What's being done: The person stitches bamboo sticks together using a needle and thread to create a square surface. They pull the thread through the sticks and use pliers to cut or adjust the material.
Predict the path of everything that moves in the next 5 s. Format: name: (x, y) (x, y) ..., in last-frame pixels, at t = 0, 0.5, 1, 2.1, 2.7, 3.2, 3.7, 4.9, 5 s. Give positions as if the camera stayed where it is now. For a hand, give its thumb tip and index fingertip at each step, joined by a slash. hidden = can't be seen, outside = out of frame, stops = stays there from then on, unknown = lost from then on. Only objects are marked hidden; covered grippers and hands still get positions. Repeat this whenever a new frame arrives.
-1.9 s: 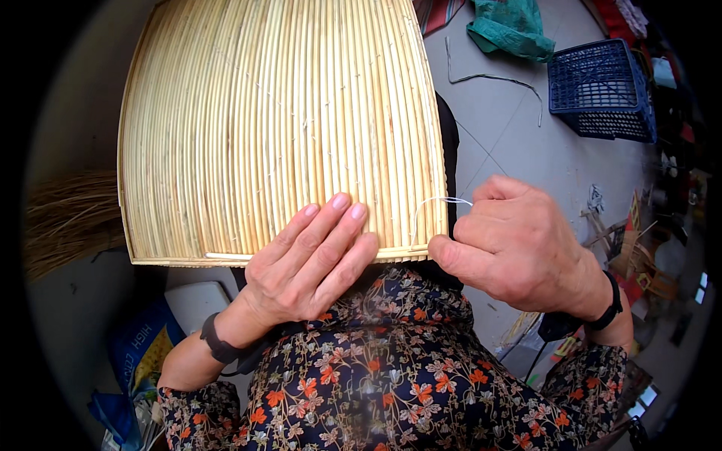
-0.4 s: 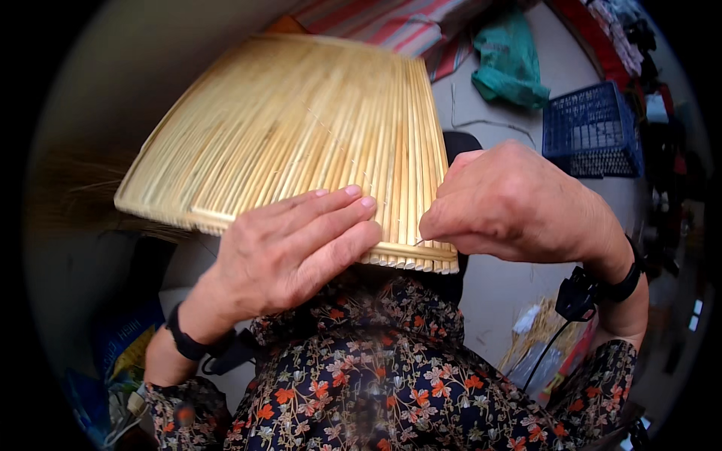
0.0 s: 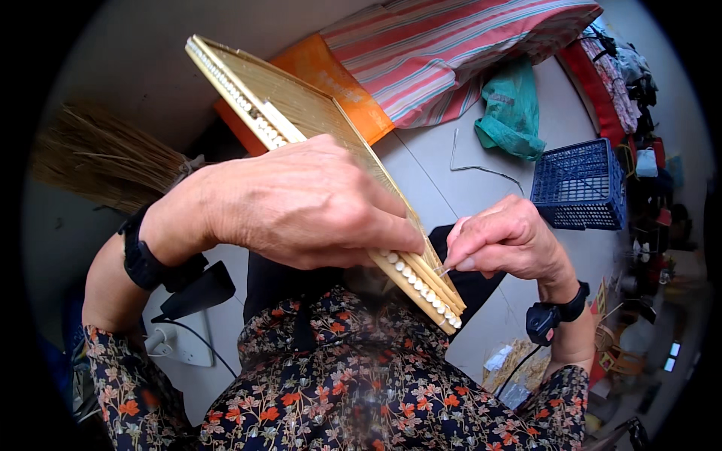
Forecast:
square bamboo stick panel: (322, 130) (337, 110) (366, 120) (372, 134) (374, 137) (362, 156) (371, 156) (361, 143) (365, 141)
needle with white thread: (444, 271) (453, 273) (453, 292) (452, 297) (447, 302) (445, 303) (443, 303) (447, 289) (450, 287)
left hand: (366, 255)/(413, 239) (390, 251)/(426, 224) (404, 281)/(439, 246) (408, 276)/(438, 253) (404, 280)/(434, 256) (400, 282)/(426, 264) (399, 288)/(432, 265) (413, 279)/(465, 239) (418, 277)/(471, 238)
right hand: (458, 263)/(448, 264) (464, 273)/(461, 268) (459, 299)/(455, 292) (460, 303)/(457, 296) (452, 303)/(448, 298) (446, 315)/(443, 306) (451, 316)/(448, 302) (409, 322)/(463, 243) (413, 322)/(468, 237)

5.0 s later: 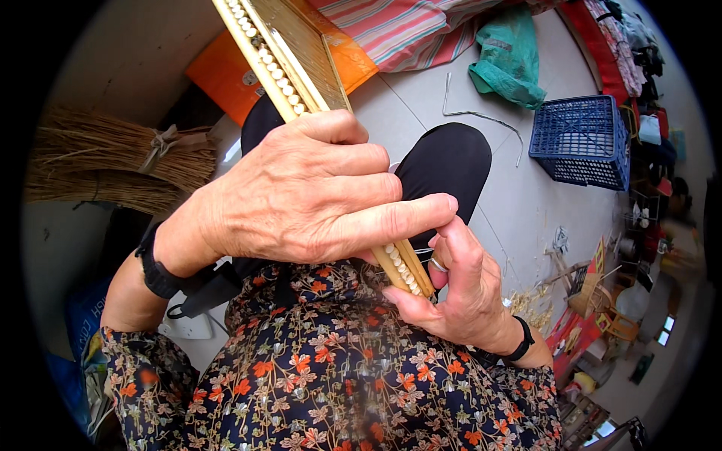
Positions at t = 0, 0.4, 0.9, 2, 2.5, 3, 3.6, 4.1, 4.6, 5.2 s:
square bamboo stick panel: (316, 96) (319, 92) (334, 85) (422, 110) (374, 35) (405, 58) (383, 56) (362, 54) (295, 56) (292, 51)
needle with white thread: (423, 254) (407, 243) (381, 226) hidden (331, 137) hidden hidden hidden hidden (347, 154)
yellow-green handled pliers: hidden hidden hidden (408, 224) (384, 212) (412, 211) (460, 210) (449, 226) (422, 228) (365, 193)
left hand: (384, 244)/(443, 202) (396, 247)/(444, 200) (368, 203)/(394, 133) (342, 187)/(385, 162) (302, 143)/(305, 79) (348, 158)/(385, 108) (310, 164)/(373, 118) (300, 163)/(358, 123) (262, 145)/(261, 74) (258, 162)/(287, 82)
right hand: (387, 287)/(440, 200) (399, 286)/(419, 213) (426, 279)/(526, 195) (452, 206)/(462, 196) (372, 224)/(386, 222) (380, 219)/(395, 215) (447, 221)/(449, 215) (427, 233)/(444, 212) (388, 248)/(373, 229) (346, 223)/(350, 184)

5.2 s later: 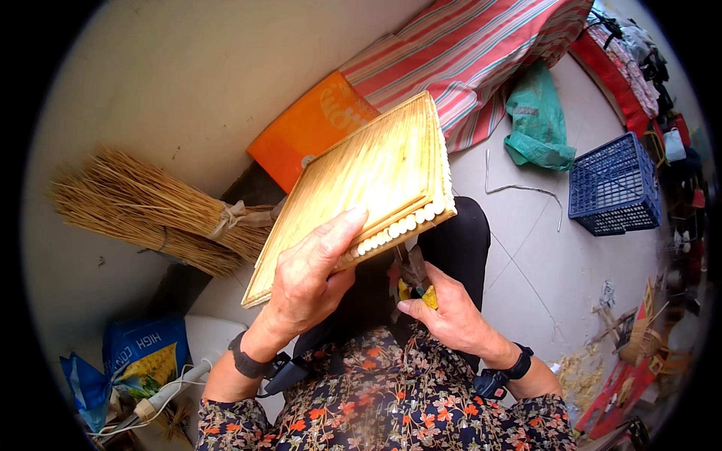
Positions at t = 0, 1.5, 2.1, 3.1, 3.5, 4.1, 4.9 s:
square bamboo stick panel: (361, 186) (359, 190) (361, 190) (363, 168) (376, 174) (374, 179) (350, 179)
needle with white thread: (400, 254) hidden hidden hidden hidden hidden (394, 222)
yellow-green handled pliers: (415, 282) (409, 304) (406, 304) (458, 311) (477, 283) hidden hidden
left hand: (339, 261)/(364, 214) (356, 256)/(373, 218) (365, 245)/(382, 218) (354, 216)/(348, 174) (357, 233)/(368, 179) (366, 239)/(379, 187) (376, 243)/(371, 198)
right hand: (402, 304)/(403, 275) (388, 327)/(396, 312) (386, 327)/(391, 311) (441, 340)/(430, 294) (463, 280)/(467, 279) (486, 263)/(489, 257) (441, 243)/(447, 237)

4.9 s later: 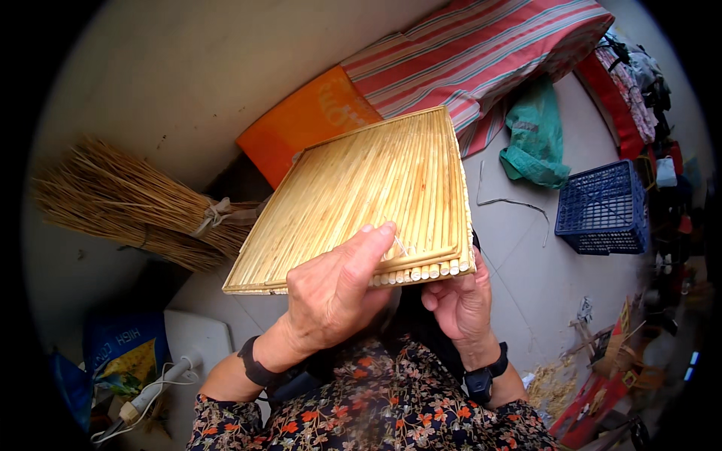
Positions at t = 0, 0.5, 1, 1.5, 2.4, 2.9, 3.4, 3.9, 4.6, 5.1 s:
square bamboo stick panel: (363, 201) (363, 204) (355, 200) (379, 185) (372, 181) (377, 201) (398, 256) (426, 281) stops
needle with white thread: (399, 244) (429, 324) (448, 332) (403, 276) (383, 265) (395, 286) (444, 357) hidden hidden hidden
left hand: (382, 266)/(387, 229) (368, 277)/(376, 239) (348, 267)/(364, 238) (305, 259)/(293, 197) (303, 263)/(288, 208) (320, 279)/(313, 232) (369, 330)/(401, 315) (406, 367)/(420, 363) (399, 368)/(423, 372) (399, 368)/(426, 370)
right hand: (445, 269)/(451, 264) (467, 335)/(457, 341) (487, 346)/(477, 345) (417, 296)/(418, 287) (402, 279)/(395, 261) (417, 297)/(407, 285) (461, 353)/(449, 347) (462, 390)/(451, 388) (462, 394)/(448, 372) (462, 398)/(451, 367)

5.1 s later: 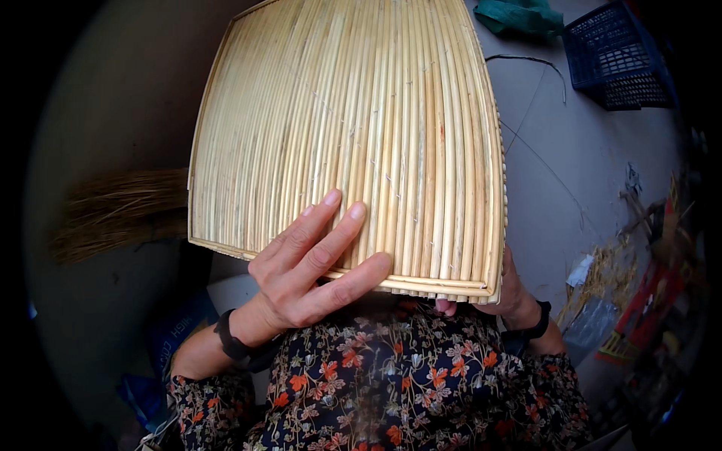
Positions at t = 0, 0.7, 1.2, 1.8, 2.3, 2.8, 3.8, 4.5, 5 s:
square bamboo stick panel: (350, 141) (347, 147) (331, 137) (317, 123) (305, 110) (303, 106) (255, 104) (249, 117) (228, 143)
left hand: (358, 261)/(384, 256) (358, 264)/(384, 257) (356, 257)/(379, 250) (358, 253)/(379, 242) (355, 246)/(383, 226) (354, 238)/(389, 225) (368, 229)/(391, 208) (382, 229)/(409, 202) (345, 232)/(367, 171)
right hand: (459, 294)/(436, 248) (442, 295)/(430, 249) (434, 312)/(423, 242) (432, 284)/(412, 233) (489, 214)/(450, 189) (443, 236)/(452, 177) (354, 299)/(319, 256) (285, 309)/(249, 309) (290, 288)/(252, 280)

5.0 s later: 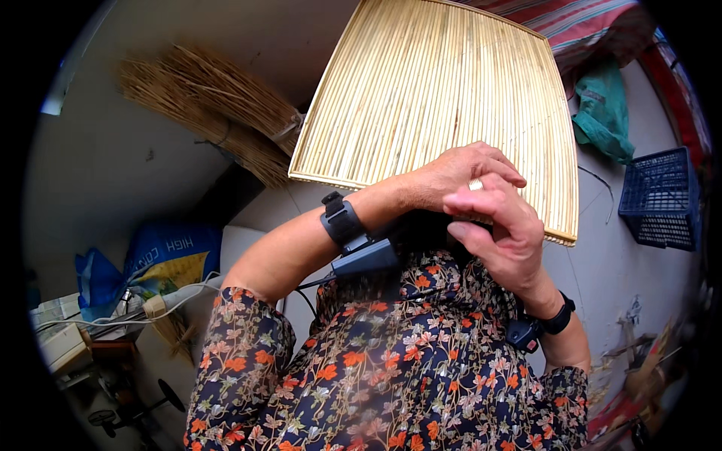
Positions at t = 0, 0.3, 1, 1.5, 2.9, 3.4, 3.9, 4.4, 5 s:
square bamboo stick panel: (446, 107) (450, 101) (448, 96) (448, 98) (477, 114) (468, 101) (468, 100) (466, 115) (475, 129)
left hand: (500, 214)/(523, 185) (493, 144)/(508, 138) (482, 119)/(496, 116) (501, 148)/(507, 141) (486, 120)/(506, 129) (488, 128)/(511, 138) (506, 149)/(516, 155) (508, 179)/(517, 174) (478, 202)/(492, 193)
right hand: (453, 230)/(448, 202) (445, 254)/(441, 233) (391, 261)/(384, 244) (405, 259)/(396, 246) (536, 276)/(573, 214) (394, 231)/(355, 198) (385, 217)/(363, 189) (581, 177)/(598, 143) (572, 185)/(560, 179)

